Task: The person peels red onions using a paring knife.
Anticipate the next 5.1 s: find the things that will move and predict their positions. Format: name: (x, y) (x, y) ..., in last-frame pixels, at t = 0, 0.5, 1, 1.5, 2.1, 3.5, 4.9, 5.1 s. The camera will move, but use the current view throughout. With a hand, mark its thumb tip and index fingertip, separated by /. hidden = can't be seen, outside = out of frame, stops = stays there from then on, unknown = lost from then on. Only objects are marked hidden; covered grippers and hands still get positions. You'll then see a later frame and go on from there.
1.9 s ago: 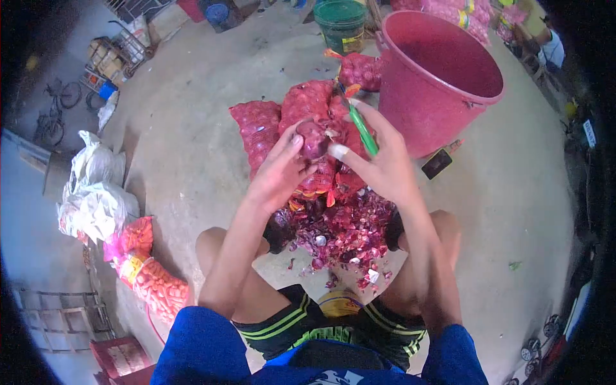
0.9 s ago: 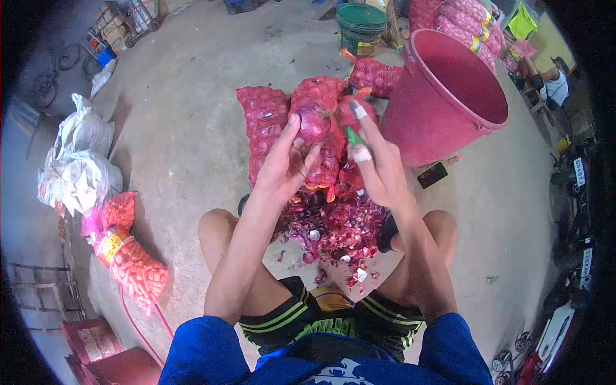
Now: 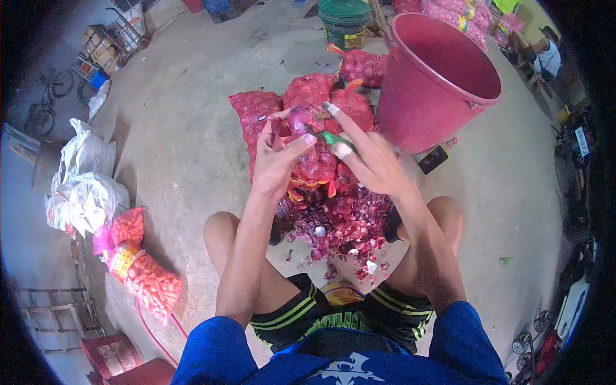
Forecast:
green-handled paring knife: (330, 139) (330, 135) (328, 136) (331, 128) (334, 118) (318, 134) (311, 134) (311, 134)
red onion: (304, 121) (306, 126) (302, 129) (313, 131) (293, 120) (269, 120) (277, 118) (277, 117)
left hand: (311, 137)/(293, 109) (307, 138)/(293, 114) (309, 142)/(291, 114) (316, 147)/(298, 112) (310, 133)/(287, 97) (271, 126)/(260, 103) (282, 125)/(271, 105) (281, 124)/(270, 104)
right hand: (338, 149)/(336, 105) (338, 148)/(334, 106) (334, 149)/(328, 108) (340, 133)/(331, 98) (339, 132)/(329, 100) (326, 147)/(321, 104) (320, 148)/(322, 107) (321, 148)/(322, 108)

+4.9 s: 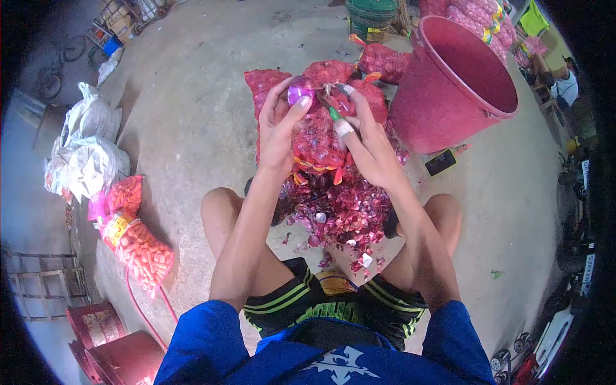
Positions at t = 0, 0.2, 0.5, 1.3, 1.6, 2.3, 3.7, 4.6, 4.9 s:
green-handled paring knife: (334, 114) (335, 113) (335, 113) (341, 107) (358, 111) (356, 112) (352, 118) (355, 123) (341, 114)
red onion: (301, 92) (301, 92) (301, 92) (316, 99) (317, 100) (326, 109) (325, 109) (318, 103) (315, 104)
left hand: (307, 100)/(296, 79) (305, 99)/(295, 78) (307, 99)/(295, 78) (323, 107)/(310, 81) (323, 109)/(313, 83) (338, 126)/(323, 87) (330, 119)/(317, 93) (321, 109)/(311, 86) (322, 113)/(306, 90)
right hand: (342, 128)/(349, 88) (343, 129)/(348, 90) (343, 128)/(346, 93) (348, 120)/(351, 88) (364, 111)/(353, 93) (363, 121)/(348, 92) (358, 131)/(363, 87) (358, 118)/(347, 97) (349, 124)/(339, 95)

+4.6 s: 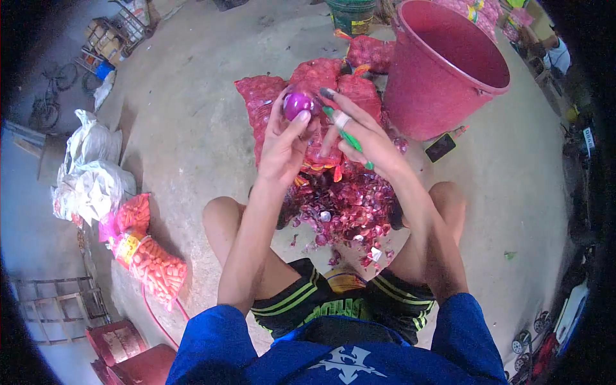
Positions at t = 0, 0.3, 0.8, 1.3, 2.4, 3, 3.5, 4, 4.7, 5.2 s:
green-handled paring knife: (335, 120) (321, 113) (330, 112) (322, 117) (327, 119) (337, 111) (324, 117) (337, 106) (345, 109) (349, 110)
red onion: (298, 106) (295, 107) (291, 112) (288, 112) (297, 103) (285, 105) (302, 111) (304, 111) (286, 98) (289, 101)
left hand: (300, 111)/(290, 90) (302, 115)/(286, 94) (279, 109)/(282, 105) (283, 107)/(280, 104) (286, 108)/(278, 103) (279, 114)/(274, 89) (304, 129)/(297, 91) (305, 126)/(294, 85) (271, 112)/(285, 92) (282, 116)/(274, 84)
right hand: (336, 115)/(325, 96) (328, 122)/(317, 95) (339, 123)/(336, 86) (330, 131)/(328, 89) (329, 119)/(319, 95) (342, 121)/(330, 84) (335, 129)/(319, 92) (344, 114)/(326, 89) (364, 96)/(362, 73) (354, 118)/(352, 95)

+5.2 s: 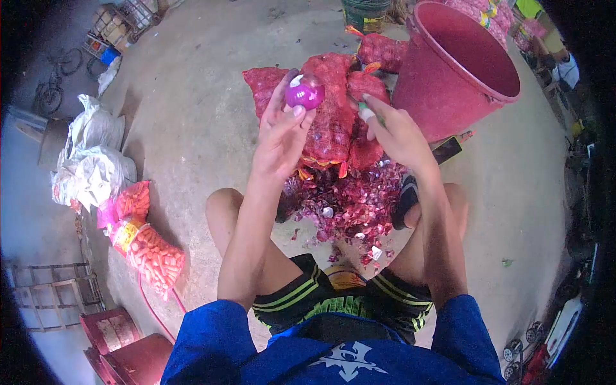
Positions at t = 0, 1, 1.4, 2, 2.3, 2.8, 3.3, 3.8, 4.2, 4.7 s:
green-handled paring knife: (364, 107) (350, 102) (371, 94) (428, 128) (445, 141) (445, 128) (450, 114) (449, 130) (446, 123) (436, 122)
red onion: (305, 92) (317, 97) (309, 102) (471, 52) hidden hidden hidden hidden hidden hidden
nearly empty red mesh sack: (366, 117) (366, 117) (366, 117) (366, 117) (366, 117) (371, 118) (385, 105) (403, 139) (367, 122) (334, 120)
left hand: (298, 107)/(290, 75) (290, 95)/(310, 89) (281, 94)/(314, 86) (461, 42)/(449, 37) (390, 97)/(389, 90) (383, 147)/(373, 144) (417, 138)/(407, 147) (409, 151)/(391, 166) (369, 45)/(371, 53) unknown
right hand: (368, 115)/(367, 92) (355, 116)/(357, 70) (373, 104)/(369, 66) (368, 171)/(373, 166) (439, 149)/(441, 133) (449, 139)/(446, 117) (458, 127)/(449, 104) (453, 142)/(449, 123) (444, 131)/(444, 114) unknown

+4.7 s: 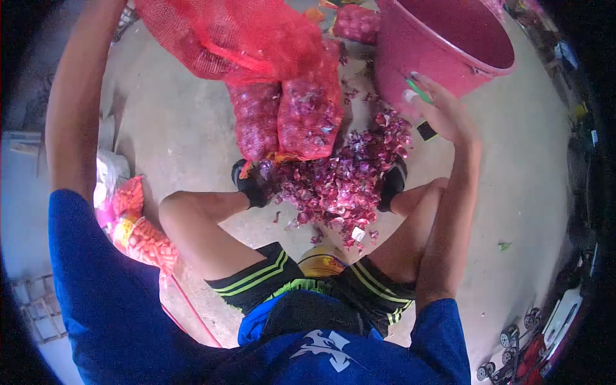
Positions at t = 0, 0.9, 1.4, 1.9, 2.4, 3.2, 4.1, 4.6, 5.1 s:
green-handled paring knife: (401, 99) (379, 99) (382, 102) (380, 102) (290, 118) (312, 106) (307, 102) (313, 89) (320, 77)
red onion: hidden hidden hidden (289, 128) (262, 108) (279, 101) (276, 102) (283, 81) (282, 88)
nearly empty red mesh sack: (292, 106) (254, 108) (262, 105) (253, 99) stops

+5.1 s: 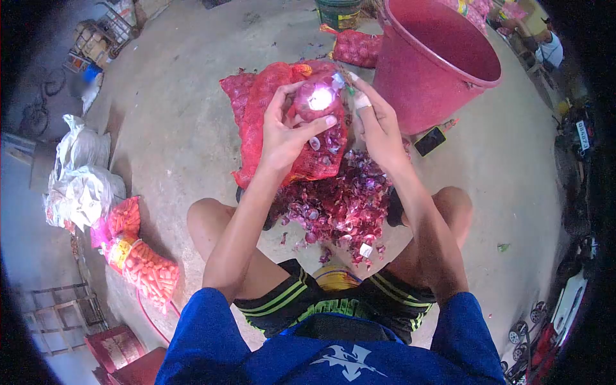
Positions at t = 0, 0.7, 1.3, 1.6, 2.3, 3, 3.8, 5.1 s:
green-handled paring knife: (351, 91) (388, 71) (331, 117) (331, 112) (342, 115) (337, 113) (335, 117) (330, 118)
red onion: (316, 100) (292, 100) (290, 96) (291, 93) (302, 100) (307, 105) (301, 104) (302, 106)
left hand: (329, 121)/(308, 82) (296, 116)/(285, 77) (297, 116)/(279, 77) (297, 113)/(278, 76) (305, 112)/(294, 82) (311, 119)/(307, 92) (306, 125)/(297, 88) (306, 119)/(299, 87)
right hand: (356, 99)/(347, 78) (388, 82)/(383, 60) (344, 127)/(340, 91) (338, 127)/(337, 90) (350, 113)/(337, 104) (348, 127)/(331, 89) (347, 127)/(333, 90) (338, 128)/(325, 92)

